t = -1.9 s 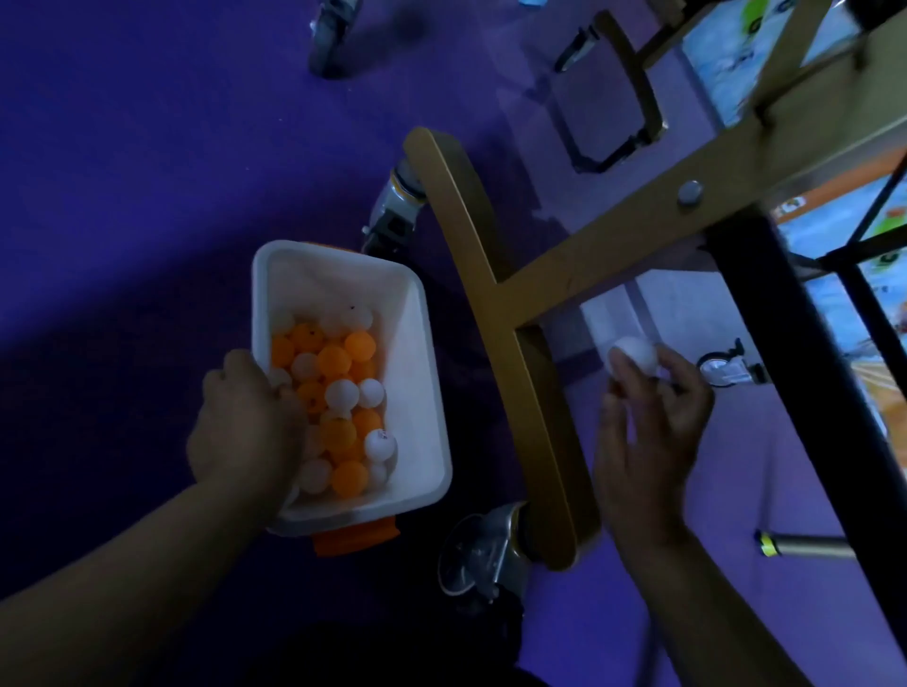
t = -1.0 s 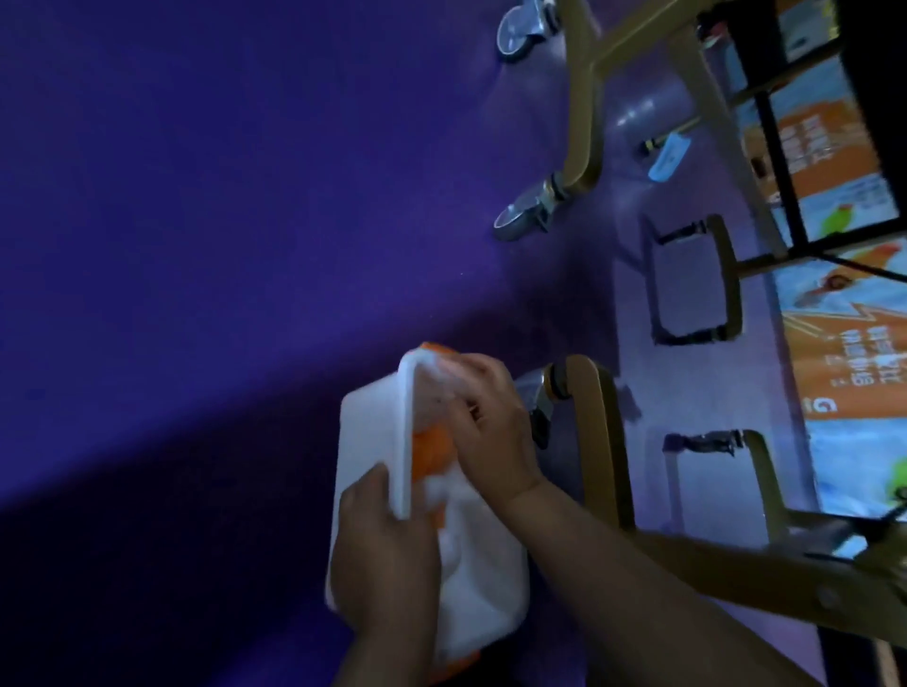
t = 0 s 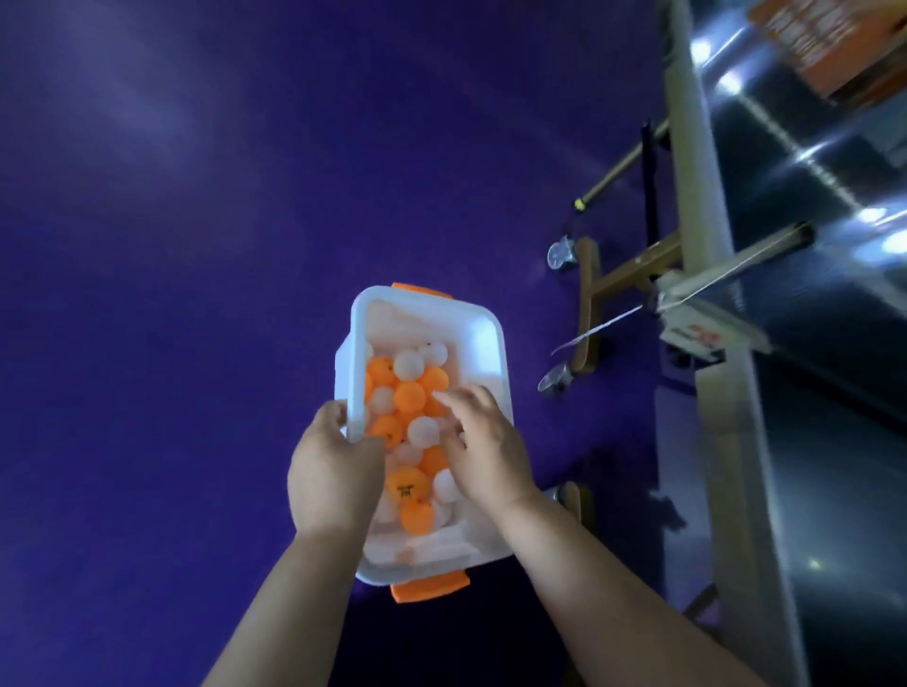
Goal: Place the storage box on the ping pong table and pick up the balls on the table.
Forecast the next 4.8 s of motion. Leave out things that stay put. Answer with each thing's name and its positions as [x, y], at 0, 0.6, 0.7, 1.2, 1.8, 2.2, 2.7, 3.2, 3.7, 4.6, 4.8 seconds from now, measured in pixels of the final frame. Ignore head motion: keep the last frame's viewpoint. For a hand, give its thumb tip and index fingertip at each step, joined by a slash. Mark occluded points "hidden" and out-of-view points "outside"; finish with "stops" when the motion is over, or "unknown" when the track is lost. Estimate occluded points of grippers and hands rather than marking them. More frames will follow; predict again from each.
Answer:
white storage box with orange latches: [422, 436] [849, 429] outside outside outside outside outside outside outside outside outside
left hand: [366, 443]/[370, 420] [815, 357]/[789, 322] outside/[906, 362] outside outside outside outside outside outside outside outside
right hand: [447, 423]/[432, 390] [891, 435]/[832, 383] outside outside outside outside outside outside outside outside outside

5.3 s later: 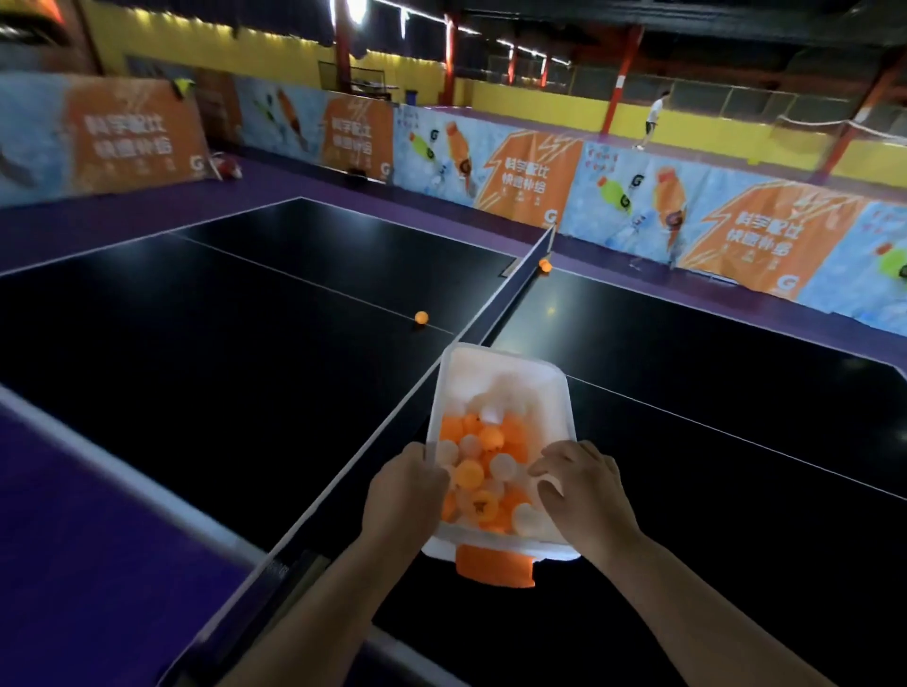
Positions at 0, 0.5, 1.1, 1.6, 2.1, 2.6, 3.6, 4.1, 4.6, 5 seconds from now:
white storage box with orange latches: [499, 453] [63, 496] outside [5, 390] [143, 308] [262, 275] [258, 270] outside outside outside
orange ping pong ball: [421, 317] [421, 317] [421, 317] [421, 317] [421, 317] [421, 317] [327, 257] hidden hidden hidden
left hand: [434, 460]/[433, 465] outside outside outside [92, 312]/[93, 312] [227, 278]/[230, 277] [225, 277]/[228, 275] outside outside outside
right hand: [544, 482]/[525, 471] [162, 501]/[147, 502] outside [63, 389]/[60, 402] [181, 315]/[174, 316] [353, 299]/[358, 294] [299, 241]/[309, 243] [24, 239]/[31, 230] outside outside

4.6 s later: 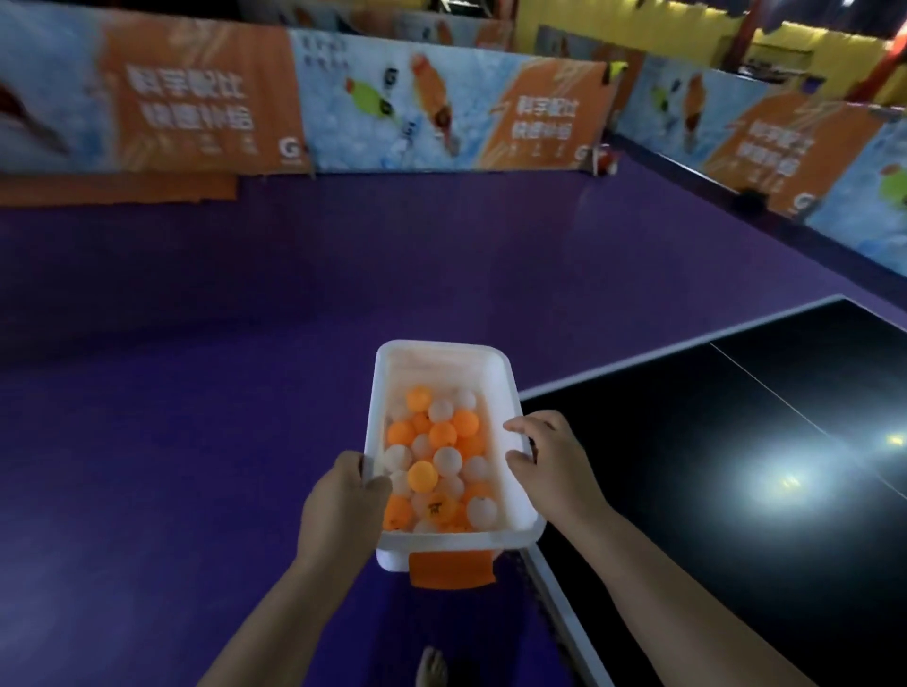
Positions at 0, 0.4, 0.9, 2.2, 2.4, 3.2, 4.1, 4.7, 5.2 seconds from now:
white storage box with orange latches: [449, 453] [362, 311] [330, 226] [554, 174] [580, 170] [695, 180] [847, 218] outside outside
left hand: [379, 477]/[378, 481] [306, 337]/[302, 338] [287, 239]/[284, 233] [536, 168]/[534, 161] [564, 163]/[563, 161] [681, 174]/[679, 172] [839, 209]/[835, 210] outside outside
right hand: [513, 448]/[505, 418] [412, 309]/[403, 297] [368, 234]/[362, 232] [569, 192]/[569, 188] [591, 186]/[592, 182] [709, 190]/[712, 188] [854, 229]/[856, 229] outside outside

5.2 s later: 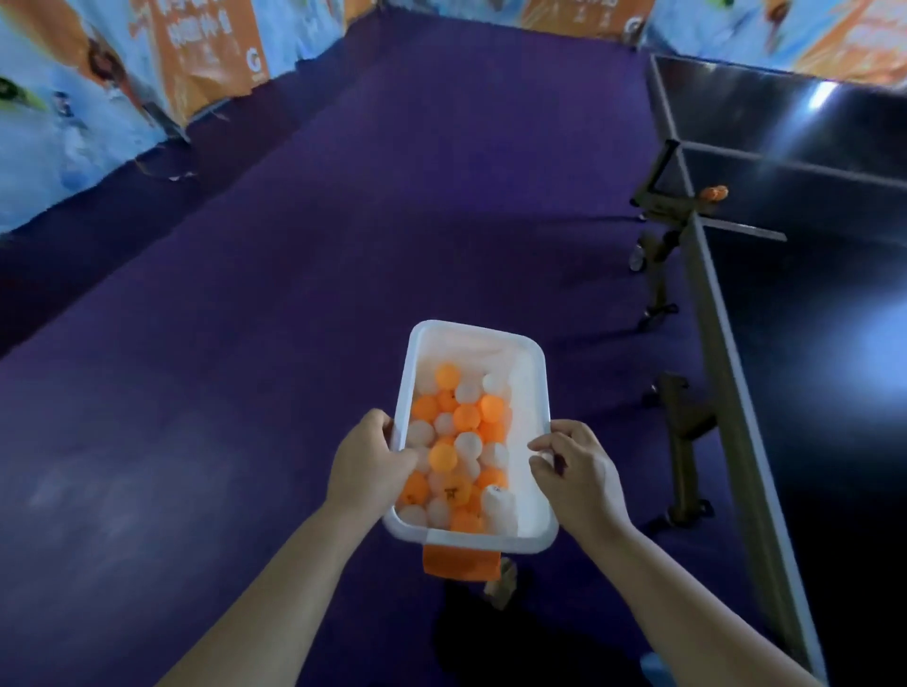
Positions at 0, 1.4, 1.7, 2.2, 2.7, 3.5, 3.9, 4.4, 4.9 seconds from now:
white storage box with orange latches: [472, 436] [674, 179] [740, 182] [793, 196] [794, 208] [793, 190] [789, 189] [797, 186] [804, 200]
pair of orange ping pong balls: [714, 194] [714, 194] [714, 194] [714, 194] [709, 196] [701, 199] [795, 131] hidden hidden
left hand: [409, 452]/[399, 443] [647, 163]/[646, 159] [719, 161]/[721, 158] [765, 174]/[773, 173] [784, 135]/[793, 135] [683, 193]/[703, 191] [797, 122]/[816, 117] [799, 161]/[814, 167] [766, 186]/[772, 187]
right hand: [536, 459]/[531, 448] [693, 210]/[694, 206] [752, 216]/[756, 211] [802, 223]/[807, 219] [789, 215]/[817, 205] [764, 197]/[785, 189] [767, 196]/[786, 193] [789, 217]/[809, 215] [803, 218]/[817, 218]

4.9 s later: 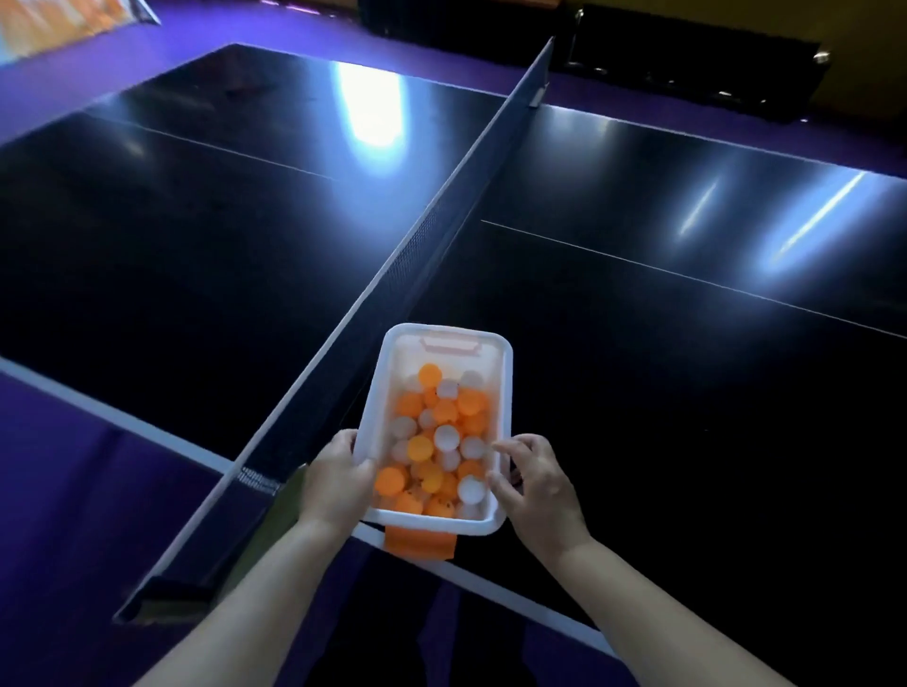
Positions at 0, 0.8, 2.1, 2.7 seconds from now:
white storage box with orange latches: [438, 428] [529, 637] outside outside
left hand: [370, 455]/[370, 438] [431, 641]/[440, 625] outside outside
right hand: [489, 470]/[492, 443] outside unknown

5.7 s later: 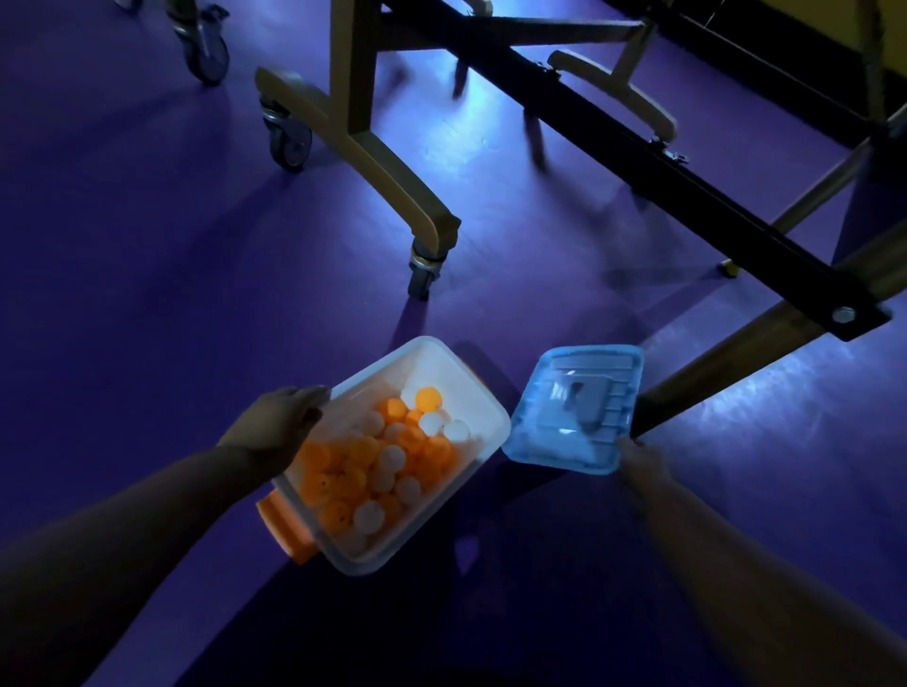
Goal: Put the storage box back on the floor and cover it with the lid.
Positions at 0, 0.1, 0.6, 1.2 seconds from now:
white storage box with orange latches: [393, 453] [390, 453] [385, 463] [373, 469]
blue lid with orange handle: [575, 408] [571, 406] [448, 362] [380, 433]
left hand: [314, 409]/[323, 391] [315, 407]/[323, 390] [269, 403]/[267, 435] [285, 448]/[282, 464]
right hand: [613, 439]/[608, 448] [593, 436]/[590, 438] [533, 428]/[528, 402] [493, 461]/[475, 438]

